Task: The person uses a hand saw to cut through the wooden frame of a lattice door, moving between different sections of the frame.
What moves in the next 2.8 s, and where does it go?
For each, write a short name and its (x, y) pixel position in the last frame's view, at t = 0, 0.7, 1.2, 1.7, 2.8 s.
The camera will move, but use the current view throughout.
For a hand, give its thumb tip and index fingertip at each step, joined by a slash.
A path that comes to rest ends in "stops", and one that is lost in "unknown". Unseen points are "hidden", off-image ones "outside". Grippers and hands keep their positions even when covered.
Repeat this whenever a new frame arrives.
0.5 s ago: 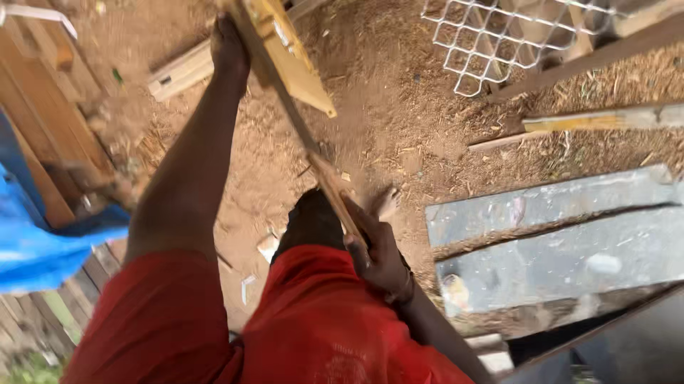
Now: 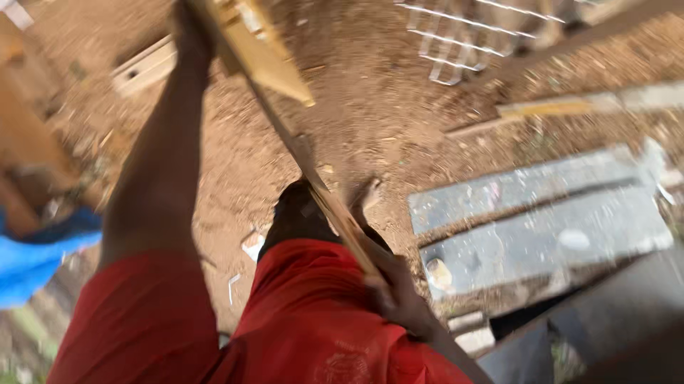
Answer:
hand saw with wooden handle: (293, 147) (511, 157) (553, 83) (566, 49) (516, 210)
yellow wooden lattice door: (256, 45) (161, 94) (117, 109) (169, 141) outside
left hand: outside (214, 171)/(200, 147) (182, 201)/(179, 178) (137, 173)/(145, 162) (323, 123)/(303, 57)
right hand: (364, 252)/(360, 215) (458, 225)/(477, 201) (482, 146)/(505, 122) (489, 158)/(524, 128) outside

